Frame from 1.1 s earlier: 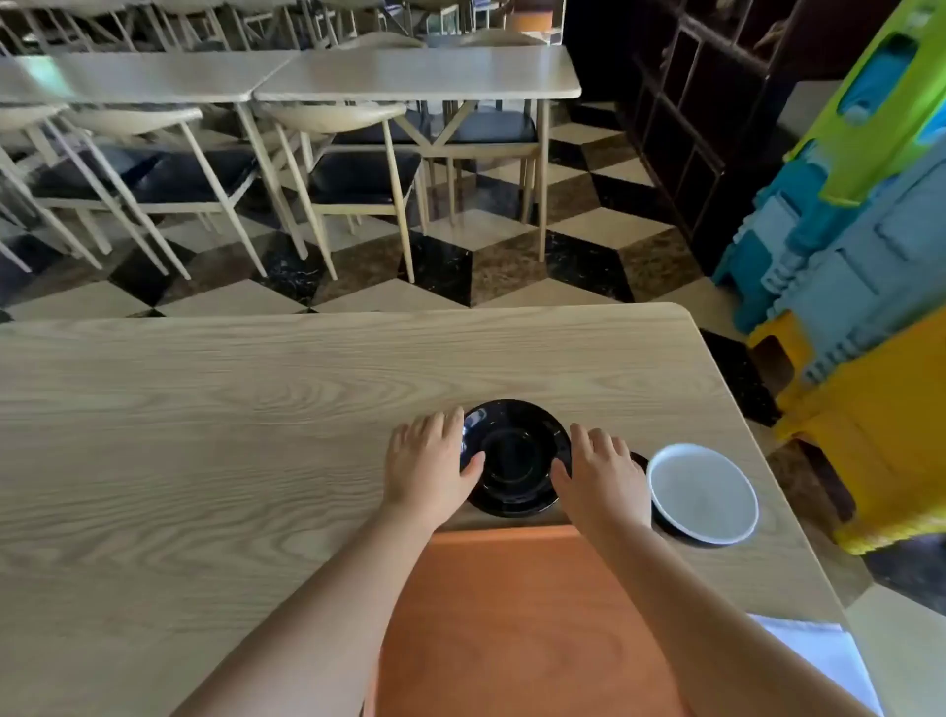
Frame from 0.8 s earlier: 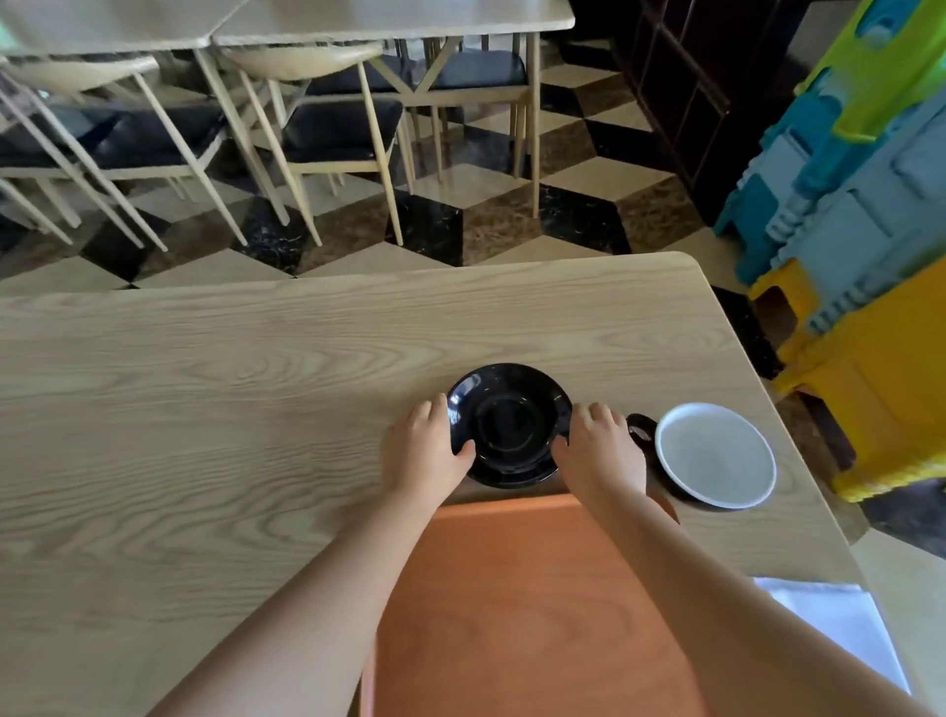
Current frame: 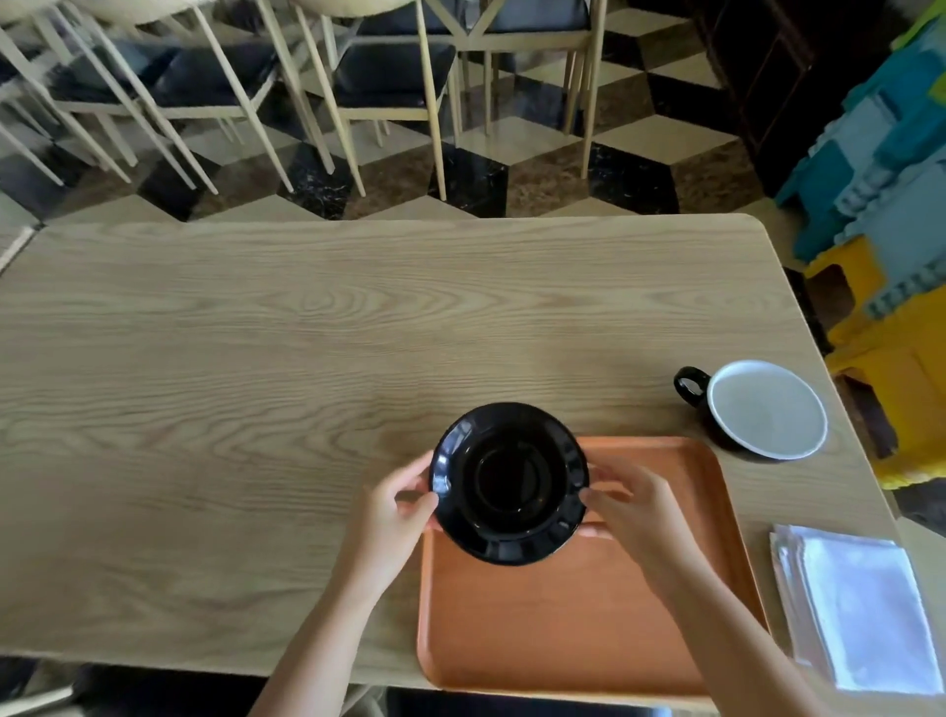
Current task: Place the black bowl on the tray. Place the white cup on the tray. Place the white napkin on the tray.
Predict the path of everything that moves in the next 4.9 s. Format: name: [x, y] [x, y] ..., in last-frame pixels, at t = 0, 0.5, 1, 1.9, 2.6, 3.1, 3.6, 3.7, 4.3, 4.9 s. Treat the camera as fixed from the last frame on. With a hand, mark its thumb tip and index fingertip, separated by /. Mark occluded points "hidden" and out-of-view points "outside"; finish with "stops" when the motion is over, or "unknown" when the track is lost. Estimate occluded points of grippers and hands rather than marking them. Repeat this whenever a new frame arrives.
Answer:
black saucer-shaped bowl: [508, 482] [504, 504] [505, 504] [496, 497] stops
white cup with black handle: [764, 411] [764, 411] [764, 411] [759, 409] [684, 462] stops
folded white napkin: [857, 608] [857, 608] [857, 608] [857, 608] [857, 608] [857, 608] [857, 608] [857, 608] [851, 607] [787, 619]
left hand: [432, 494]/[437, 446] [430, 514]/[433, 467] [435, 500]/[432, 474] [709, 438]/[714, 395] [647, 526]/[633, 476] [640, 522]/[628, 478] [713, 570]/[693, 506] [779, 640]/[773, 561] outside/[843, 643] [723, 664]/[667, 555]
right hand: [582, 493]/[566, 456] [579, 517]/[558, 485] [597, 505]/[581, 487] [772, 476]/[782, 453] [725, 534]/[726, 501] [721, 536]/[723, 501] [803, 554]/[797, 513] [858, 582]/[874, 539] [894, 648]/[873, 589] [828, 643]/[824, 603]

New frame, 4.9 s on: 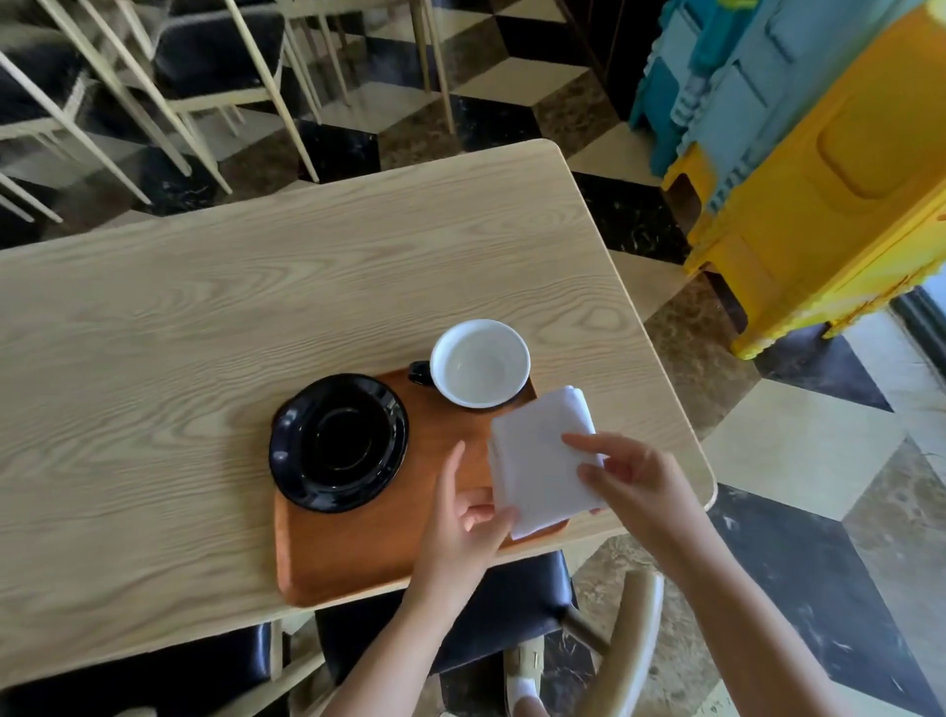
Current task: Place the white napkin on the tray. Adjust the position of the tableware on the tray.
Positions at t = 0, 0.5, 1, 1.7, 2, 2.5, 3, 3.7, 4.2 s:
black saucer-shaped bowl: [338, 442] [338, 442] [338, 442] [346, 438] [349, 449] [357, 469] [338, 477] stops
white cup with black handle: [479, 364] [479, 364] [479, 364] [479, 364] [479, 364] [479, 364] [479, 364] [476, 365] [458, 383]
folded white napkin: [544, 460] [498, 483] stops
left hand: [514, 512]/[468, 441] [481, 533]/[470, 476] [476, 542]/[474, 488] [323, 544]/[322, 503] [321, 566]/[327, 521] [331, 604]/[328, 548] [395, 420]/[387, 382] [432, 374]/[428, 341] [409, 393]/[411, 363]
right hand: [581, 469]/[561, 438] [537, 512]/[521, 469] [531, 515]/[522, 470] [412, 531]/[392, 479] [411, 533]/[392, 484] [416, 564]/[397, 511] [467, 394]/[476, 367] [524, 359]/[503, 323] [507, 374]/[482, 341]

